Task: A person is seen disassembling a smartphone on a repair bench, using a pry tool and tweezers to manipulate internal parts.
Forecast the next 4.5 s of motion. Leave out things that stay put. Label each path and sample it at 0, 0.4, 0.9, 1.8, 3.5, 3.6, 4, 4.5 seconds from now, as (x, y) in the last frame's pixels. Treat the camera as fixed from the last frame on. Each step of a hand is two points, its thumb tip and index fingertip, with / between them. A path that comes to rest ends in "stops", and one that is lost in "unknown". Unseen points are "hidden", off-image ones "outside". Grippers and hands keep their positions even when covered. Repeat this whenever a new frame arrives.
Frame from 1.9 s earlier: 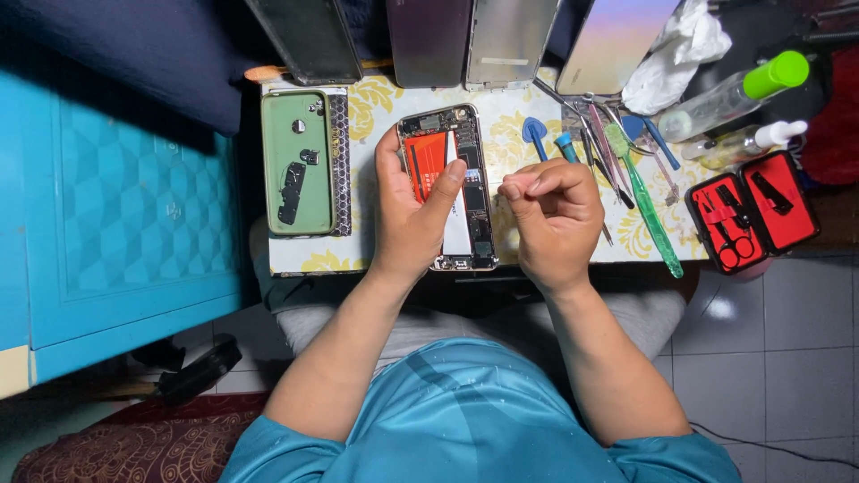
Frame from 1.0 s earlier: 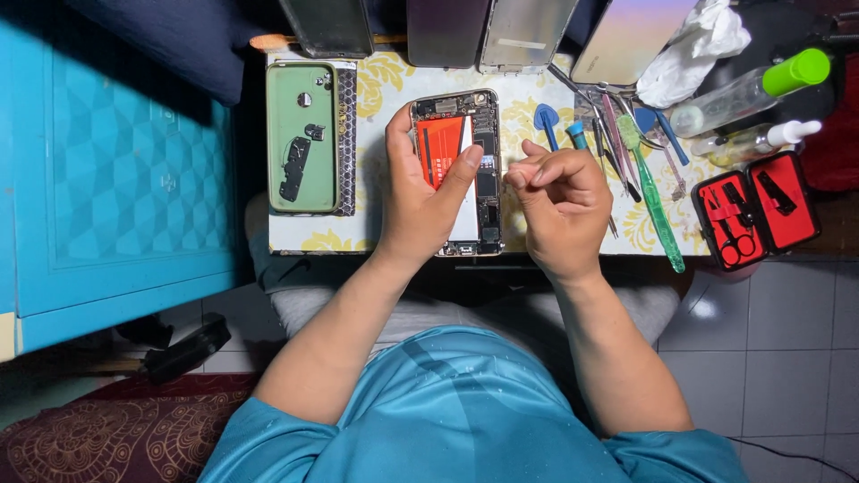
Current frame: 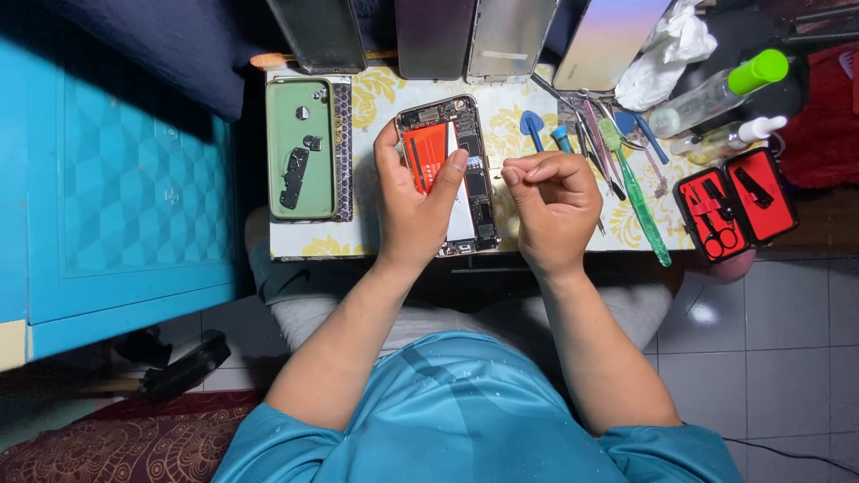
opened smartphone with orange battery: (448, 176) (446, 175) (450, 203) (446, 199) (446, 187) (447, 188) (449, 181) (449, 165)
tiny metal ejector pin: (501, 170) (506, 169) (503, 150) (496, 139) hidden hidden hidden hidden
left hand: (456, 158)/(410, 119) (451, 157)/(406, 119) (462, 171)/(470, 143) (461, 166)/(468, 141) (443, 154)/(440, 126) (442, 155)/(440, 128) (440, 152)/(434, 122) (440, 135)/(423, 104)
right hand: (511, 167)/(537, 183) (517, 163)/(540, 175) (520, 152)/(526, 143) (503, 147)/(506, 140) unknown

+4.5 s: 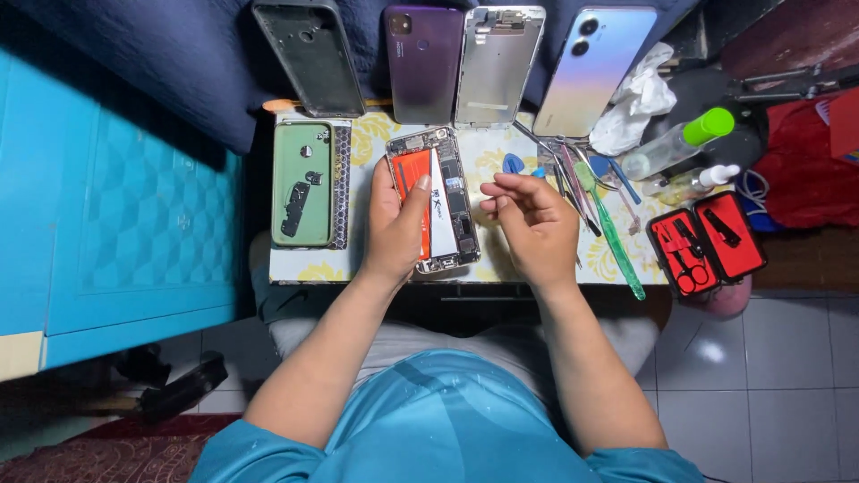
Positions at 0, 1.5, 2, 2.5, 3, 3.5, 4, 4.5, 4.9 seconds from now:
left hand: (424, 174)/(412, 146) (426, 179)/(394, 160) (425, 178)/(391, 156) (425, 178)/(392, 150) stops
right hand: (501, 198)/(499, 175) (551, 206)/(546, 191) (569, 196)/(573, 183) (587, 178)/(584, 167) (622, 194)/(621, 179) (586, 201)/(593, 187) (592, 202)/(594, 187) (591, 220)/(596, 219) (592, 220)/(599, 222)

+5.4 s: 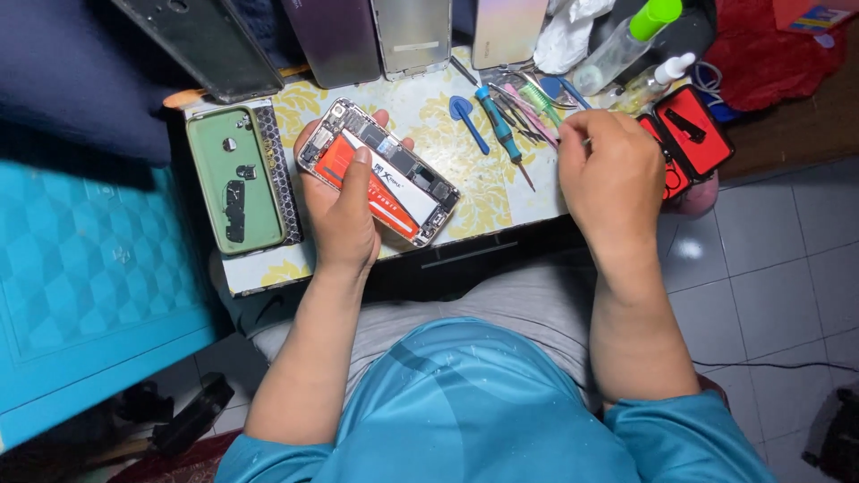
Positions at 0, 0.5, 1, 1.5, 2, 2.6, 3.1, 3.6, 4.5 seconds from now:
thin metal pry tool: hidden (506, 156) (516, 184) (479, 143) (461, 166) (448, 179) (446, 184) (485, 162) (455, 148)
right hand: (569, 128)/(569, 126) (549, 160)/(554, 162) (536, 202)/(534, 195) (436, 140)/(449, 140) (421, 148)/(435, 155) (419, 155)/(431, 162) (416, 160)/(425, 164) (448, 138)/(465, 142) (460, 151)/(461, 156)

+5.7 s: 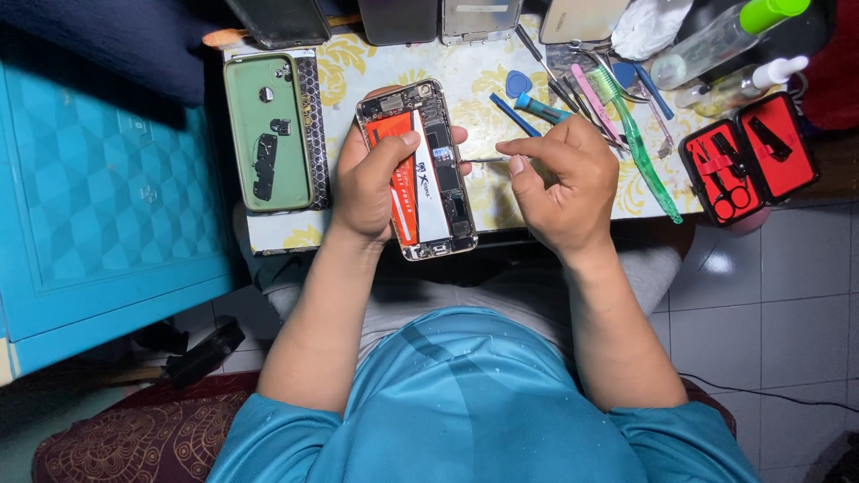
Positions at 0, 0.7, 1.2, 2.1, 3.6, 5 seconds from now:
opened smartphone with orange battery: (417, 170) (418, 170) (420, 157) (422, 143) (426, 156) (394, 192)
left hand: (420, 140)/(424, 105) (421, 141)/(430, 112) (412, 123)/(415, 95) (412, 121)/(404, 81) (411, 123)/(397, 93) (368, 158)/(350, 135)
right hand: (516, 155)/(503, 147) (514, 162)/(508, 158) (505, 159)/(498, 156) (502, 176)/(487, 149) (469, 125)/(463, 127) (481, 116)/(479, 124)

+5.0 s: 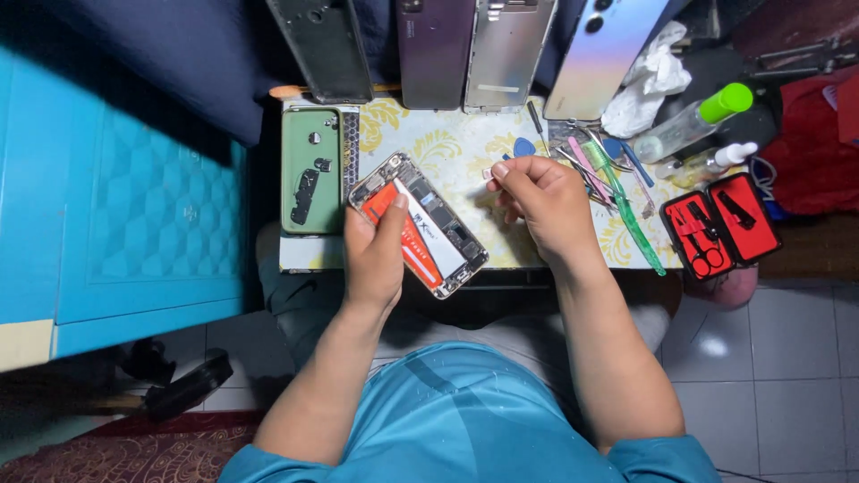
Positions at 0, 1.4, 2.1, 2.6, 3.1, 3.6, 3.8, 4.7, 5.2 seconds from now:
opened smartphone with orange battery: (417, 225) (298, 282) (298, 283) (315, 280) (448, 196) (464, 174) stops
small SIM card tray: (489, 173) (326, 209) (334, 211) stops
left hand: (400, 194)/(386, 175) (270, 265)/(259, 258) (269, 269)/(258, 260) (291, 260)/(278, 251) (433, 164)/(412, 140) (465, 170)/(451, 141) (465, 173)/(455, 145) (461, 172)/(413, 119) (461, 170)/(412, 118)
right hand: (496, 169)/(494, 176) (330, 207)/(333, 197) (340, 198)/(334, 191) (372, 192)/(362, 182) (499, 211)/(489, 185) (522, 191)/(514, 164) (521, 188)/(513, 162) (519, 195)/(514, 188) (525, 193)/(523, 181)

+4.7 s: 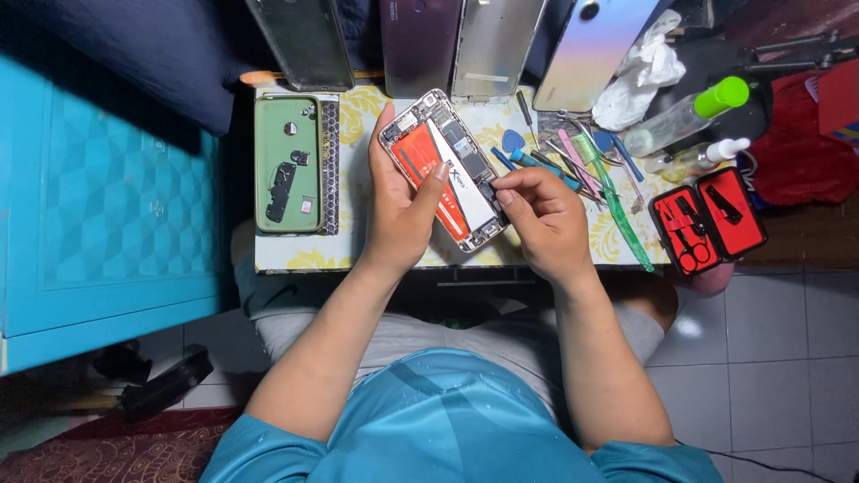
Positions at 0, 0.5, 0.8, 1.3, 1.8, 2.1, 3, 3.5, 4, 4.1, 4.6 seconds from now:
opened smartphone with orange battery: (444, 170) (447, 168) (449, 170) (447, 175) (449, 178) (448, 179) (458, 187) (460, 188) (463, 183) (462, 182) (410, 157)
left hand: (442, 166)/(389, 108) (441, 163)/(388, 107) (445, 166)/(395, 108) (443, 166)/(422, 122) (441, 166)/(434, 137) (438, 166)/(435, 139) (454, 169)/(454, 144) (437, 166)/(444, 134) (452, 173)/(443, 128) (462, 178)/(443, 126) (402, 155)/(367, 119)
right hand: (503, 190)/(498, 182) (509, 187)/(507, 174) (504, 184)/(500, 163) (502, 195)/(497, 168) (501, 198)/(498, 172) (500, 198)/(498, 174) (502, 197)/(495, 165) (504, 197)/(496, 168) (506, 191)/(498, 161) (506, 190)/(498, 160) (624, 175)/(622, 144)

